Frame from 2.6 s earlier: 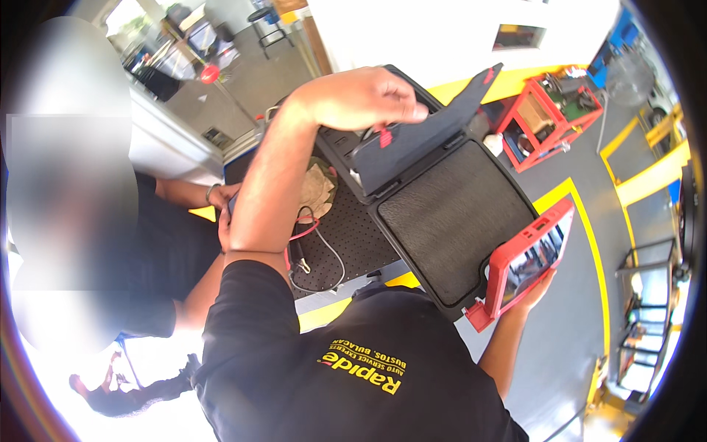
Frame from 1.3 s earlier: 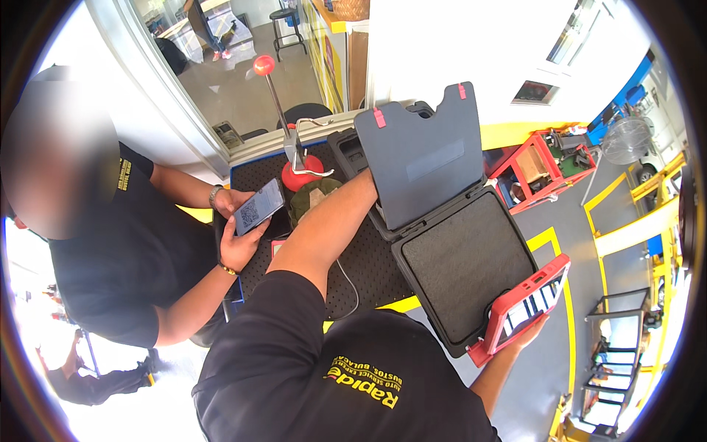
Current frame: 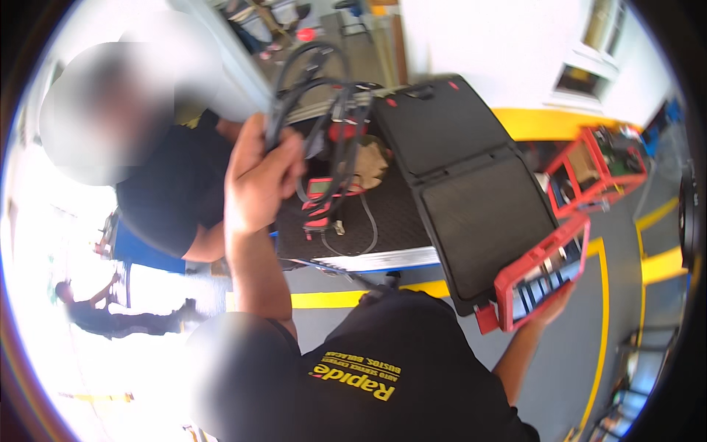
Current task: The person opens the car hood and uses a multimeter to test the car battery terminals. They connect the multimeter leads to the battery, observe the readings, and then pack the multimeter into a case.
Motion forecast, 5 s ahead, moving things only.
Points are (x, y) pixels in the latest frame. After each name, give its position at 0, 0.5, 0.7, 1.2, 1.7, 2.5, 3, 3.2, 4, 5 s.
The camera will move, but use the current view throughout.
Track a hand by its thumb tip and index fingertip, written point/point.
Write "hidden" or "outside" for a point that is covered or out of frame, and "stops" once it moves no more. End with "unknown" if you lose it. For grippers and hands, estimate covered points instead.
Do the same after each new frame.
red diagnostic tablet: (544, 274) (542, 268) (544, 273) (540, 273) (530, 277) (524, 279) (528, 290) (527, 282) (542, 351) (475, 224)
black plastic carrying case: (464, 182) (464, 182) (464, 182) (464, 182) (464, 182) (460, 185) (460, 175) (467, 165) (490, 182) (474, 151)
coiled black diagnostic cable: (315, 127) (352, 160) (372, 186) (388, 201) stops
left hand: (292, 133)/(289, 133) (360, 169)/(350, 169) (372, 183)/(358, 173) (435, 126)/(407, 106) (439, 123)/(407, 102) (447, 88)/(430, 78) (415, 55)/(412, 54) (442, 35)/(436, 26) (497, 244)/(506, 232) (422, 289)/(418, 242)
right hand: (571, 285)/(566, 269) (574, 286)/(567, 269) (575, 291)/(568, 271) (581, 285)/(573, 264) (577, 279)/(569, 264) (573, 289)/(561, 274) (562, 302)/(555, 283) (562, 293)/(555, 273) (563, 367)/(562, 348) (557, 234)/(538, 207)

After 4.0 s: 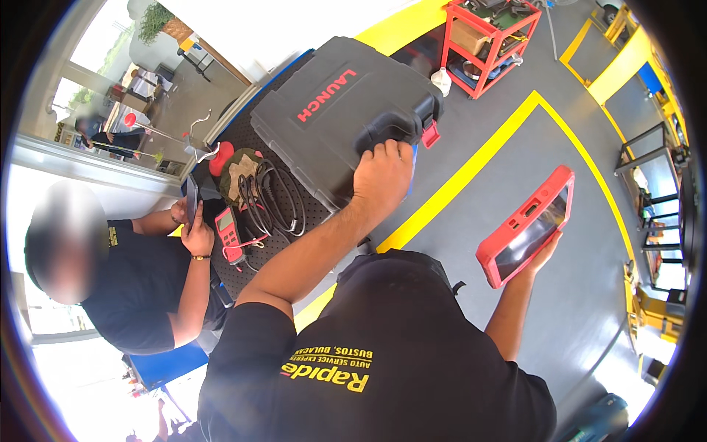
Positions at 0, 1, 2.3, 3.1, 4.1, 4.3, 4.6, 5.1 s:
red diagnostic tablet: (528, 228) (339, 167) (396, 292) (404, 332) (390, 325) (387, 325) (384, 327) (387, 336)
black plastic carrying case: (345, 116) (322, 99) stops
left hand: (394, 164)/(395, 147) (317, 260)/(298, 218) (360, 345)/(361, 342) (368, 384)/(372, 359) (384, 391)/(382, 368) (379, 389)/(378, 367) (372, 388)/(373, 366) (376, 394)/(375, 372)
right hand: (561, 231)/(548, 213) (437, 115)/(403, 104) (343, 284)/(341, 283) (364, 333)/(359, 321) (321, 226)/(275, 217) (317, 217)/(285, 215) (299, 200)/(277, 207) (275, 179)/(262, 191)

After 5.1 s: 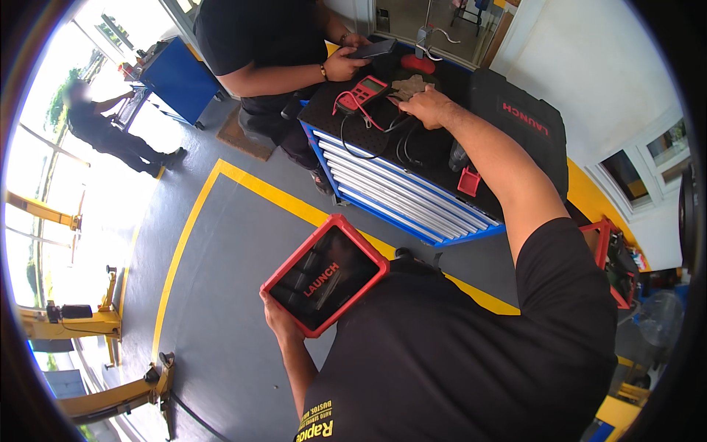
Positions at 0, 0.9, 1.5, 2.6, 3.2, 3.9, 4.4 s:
red diagnostic tablet: (325, 276) (401, 350) outside outside outside hidden hidden
coiled black diagnostic cable: (418, 127) (370, 253) outside hidden hidden hidden hidden
left hand: (261, 291)/(280, 280) (313, 361)/(331, 336) outside outside unknown
right hand: (428, 118)/(412, 111) (363, 260)/(345, 224) outside outside unknown

